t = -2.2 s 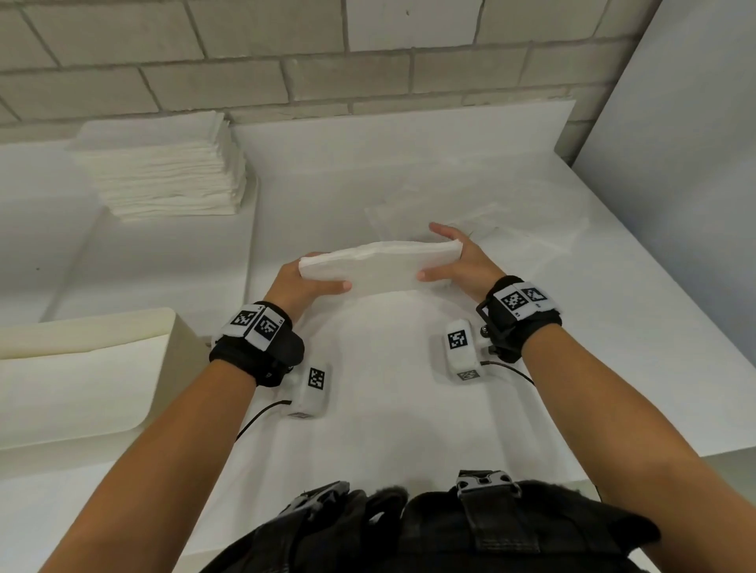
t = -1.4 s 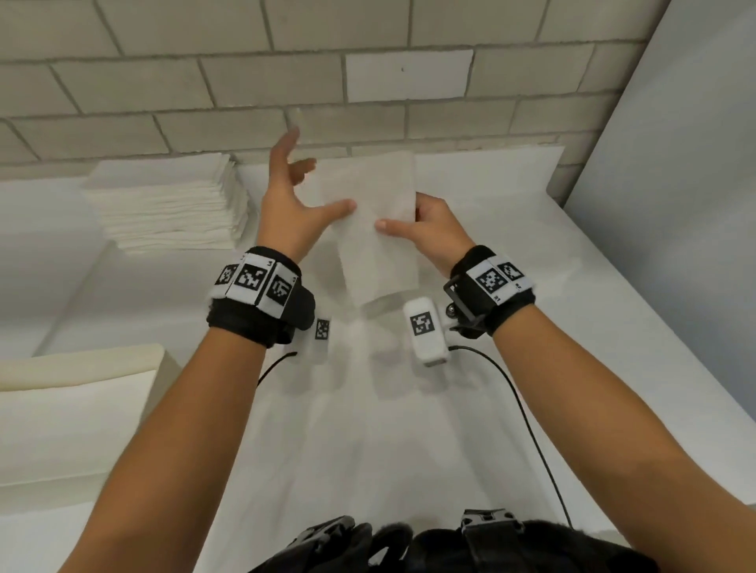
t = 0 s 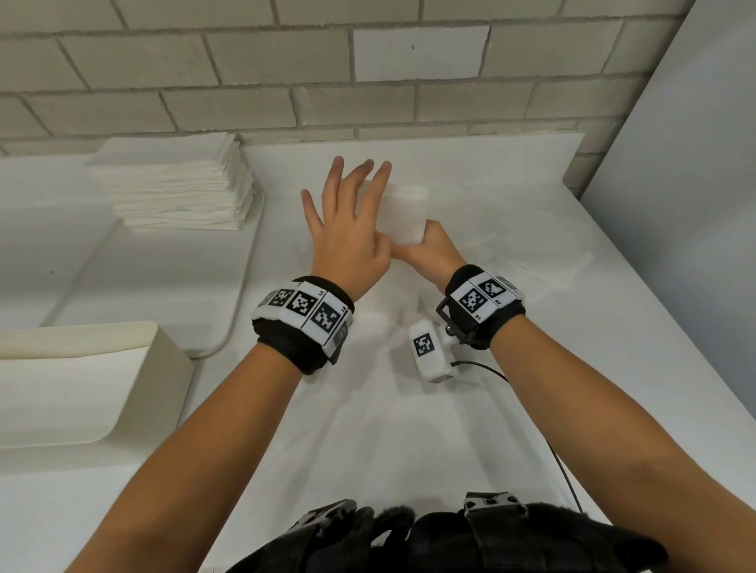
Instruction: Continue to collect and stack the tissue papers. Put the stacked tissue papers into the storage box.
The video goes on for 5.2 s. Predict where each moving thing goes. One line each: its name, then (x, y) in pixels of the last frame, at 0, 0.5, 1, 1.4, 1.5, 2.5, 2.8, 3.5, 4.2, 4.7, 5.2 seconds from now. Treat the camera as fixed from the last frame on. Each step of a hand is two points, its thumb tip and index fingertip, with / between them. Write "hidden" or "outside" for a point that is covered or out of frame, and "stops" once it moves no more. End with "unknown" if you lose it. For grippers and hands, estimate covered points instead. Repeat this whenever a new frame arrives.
bundle of white tissue papers: (396, 230) (360, 258) (369, 280) (363, 262) (356, 246) (90, 301) (124, 365) (130, 370) (88, 390) stops
left hand: (372, 240)/(384, 173) (307, 248)/(305, 239) (320, 293)/(320, 274) (317, 269)/(316, 257) (301, 255)/(307, 239) outside outside/(3, 354) outside (361, 243)/(359, 249) (419, 267)/(418, 240) (417, 246)/(407, 258)
right hand: (373, 241)/(377, 229) (421, 249)/(414, 237) (411, 280)/(409, 267) (403, 258)/(406, 246) (403, 242)/(399, 224) (56, 312)/(66, 286) (90, 379)/(119, 358) (98, 362)/(127, 336) (412, 275)/(420, 280) (464, 258)/(462, 236) (454, 255)/(447, 257)

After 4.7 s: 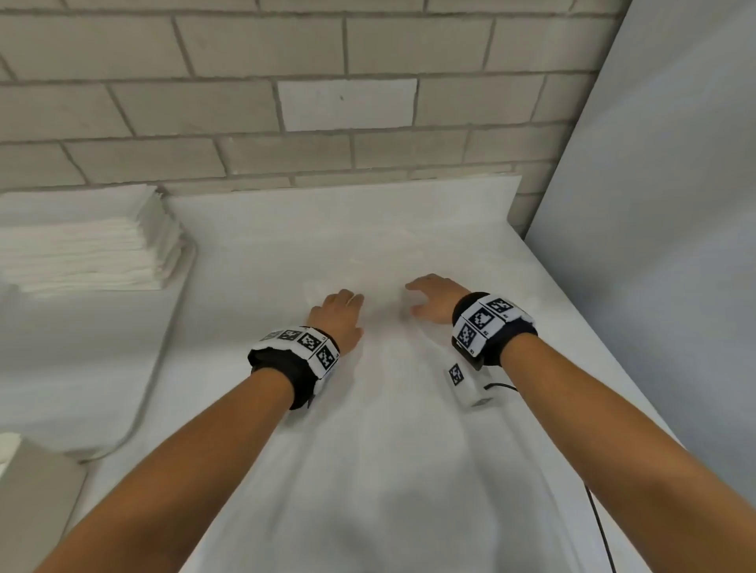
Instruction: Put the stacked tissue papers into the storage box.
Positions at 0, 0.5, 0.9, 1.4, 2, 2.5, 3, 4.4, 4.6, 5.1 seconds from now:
bundle of white tissue papers: (384, 301) (384, 301) (369, 330) (374, 335) (335, 260) (288, 302) (270, 322) (312, 324) (311, 323) (304, 315)
left hand: (361, 324)/(360, 292) (357, 302)/(348, 315) (353, 330)/(341, 316) (365, 341)/(347, 308) (315, 226)/(305, 216) (293, 257)/(281, 254) (263, 289)/(264, 290) (300, 258)/(315, 268) (277, 251)/(302, 268) (258, 251)/(289, 264)
right hand: (408, 311)/(407, 285) (399, 307)/(392, 309) (394, 305)/(393, 281) (403, 301)/(406, 290) (359, 285)/(352, 267) (348, 230)/(351, 225) (381, 341)/(348, 335) (330, 265)/(341, 256) (329, 261)/(342, 265) (330, 259)/(337, 264)

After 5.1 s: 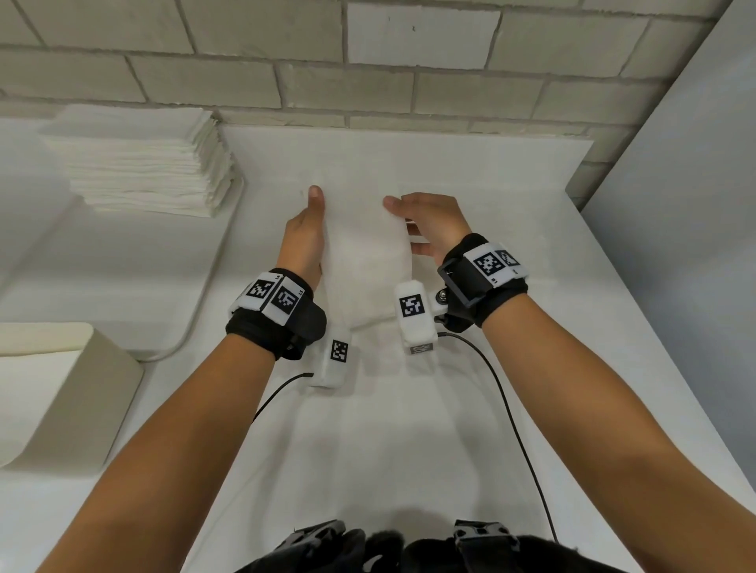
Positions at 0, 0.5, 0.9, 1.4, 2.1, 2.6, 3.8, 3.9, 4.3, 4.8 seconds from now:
bundle of white tissue papers: (364, 246) (363, 247) (340, 249) (293, 275) (321, 281) (338, 269) (345, 244) (348, 255) (349, 254) (322, 277)
left hand: (314, 184)/(342, 202) (314, 181)/(337, 200) (322, 220)/(320, 215) (269, 241)/(242, 183) (300, 247)/(311, 236) (286, 196)/(331, 225) (326, 212)/(327, 206) (334, 226)/(315, 202) (312, 233)/(277, 166) (269, 279)/(257, 256)
right hand: (384, 201)/(391, 208) (378, 214)/(386, 216) (372, 202)/(367, 209) (402, 267)/(392, 262) (376, 272)/(374, 269) (327, 251)/(328, 252) (350, 229)/(346, 212) (345, 241)/(344, 212) (378, 252)/(359, 226) (387, 281)/(386, 257)

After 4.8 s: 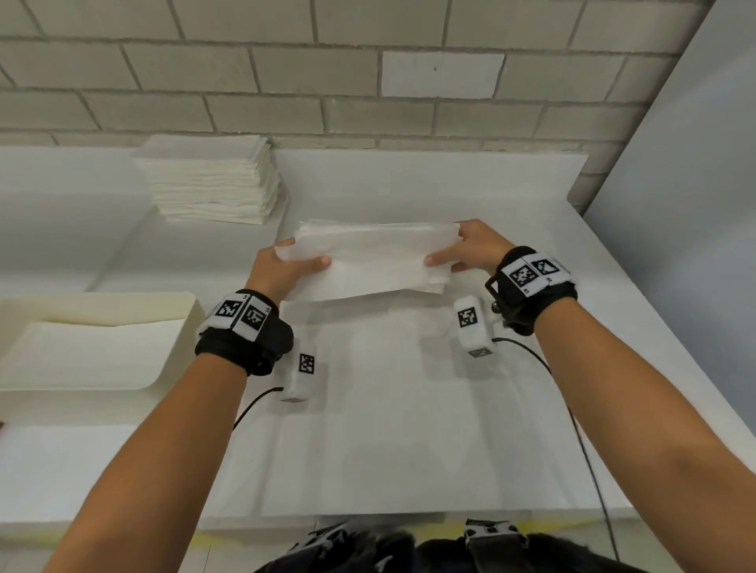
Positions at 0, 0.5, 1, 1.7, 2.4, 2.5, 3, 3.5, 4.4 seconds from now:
bundle of white tissue papers: (371, 259) (373, 305) (374, 294) (380, 295) (392, 245) (394, 252) (385, 253) (391, 269) (358, 236)
left hand: (330, 260)/(317, 243) (330, 319)/(319, 296) (328, 304)/(319, 288) (336, 308)/(335, 291) (381, 244)/(355, 213) (378, 257)/(367, 237) (351, 263)/(359, 240) (363, 271)/(370, 253) (278, 217)/(289, 205)
right hand: (424, 261)/(422, 243) (405, 316)/(406, 289) (396, 310)/(402, 290) (395, 314)/(402, 295) (382, 247)/(389, 226) (383, 262)/(390, 239) (387, 269)/(383, 247) (365, 272)/(374, 249) (403, 259)/(407, 253)

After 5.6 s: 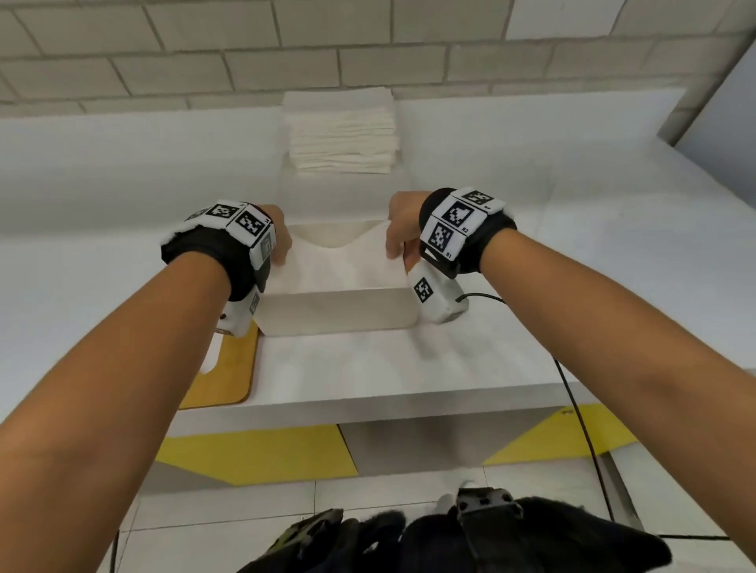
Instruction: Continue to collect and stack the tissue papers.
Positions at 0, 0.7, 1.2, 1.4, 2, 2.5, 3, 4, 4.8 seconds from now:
bundle of white tissue papers: (337, 262) (354, 269) (295, 296) (295, 296) (295, 296) (295, 296) (295, 296) (295, 296) hidden
bundle of white tissue papers: hidden hidden hidden (581, 197) (576, 201) (589, 148) (589, 162) (586, 165) (563, 161)
left hand: (275, 263)/(267, 252) (312, 229)/(303, 225) (561, 136)/(556, 143) (575, 186)/(555, 193) (562, 218)/(542, 210) (582, 131)/(559, 113) (563, 139)/(558, 145) (554, 167)/(545, 152) (575, 135)/(551, 144)
right hand: (390, 254)/(396, 238) (387, 259)/(396, 239) (532, 182)/(525, 184) (598, 213)/(597, 213) (601, 215)/(575, 195) (586, 144)/(585, 136) (599, 140)/(606, 134) (610, 142)/(609, 140) (565, 147)/(572, 152)

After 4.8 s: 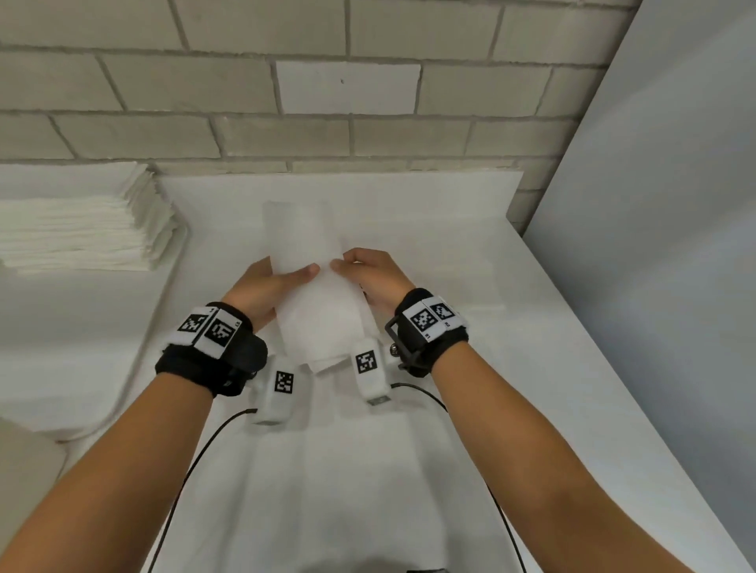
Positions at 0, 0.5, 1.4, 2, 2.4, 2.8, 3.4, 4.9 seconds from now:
bundle of white tissue papers: (317, 286) (331, 287) (311, 303) (295, 290) (324, 306) (311, 293) (357, 314) (298, 308)
left hand: (320, 256)/(318, 256) (295, 262)/(258, 226) (277, 217)/(306, 267) (297, 254)/(287, 261) (305, 284)/(308, 273) (291, 264)/(291, 261) (356, 252)/(356, 271) (243, 305)/(209, 247)
right hand: (329, 264)/(335, 271) (367, 261)/(359, 261) (352, 260)/(336, 259) (411, 284)/(385, 261) (419, 307)/(414, 296) (427, 295)/(423, 292) (349, 279)/(360, 276) (350, 298)/(334, 285)

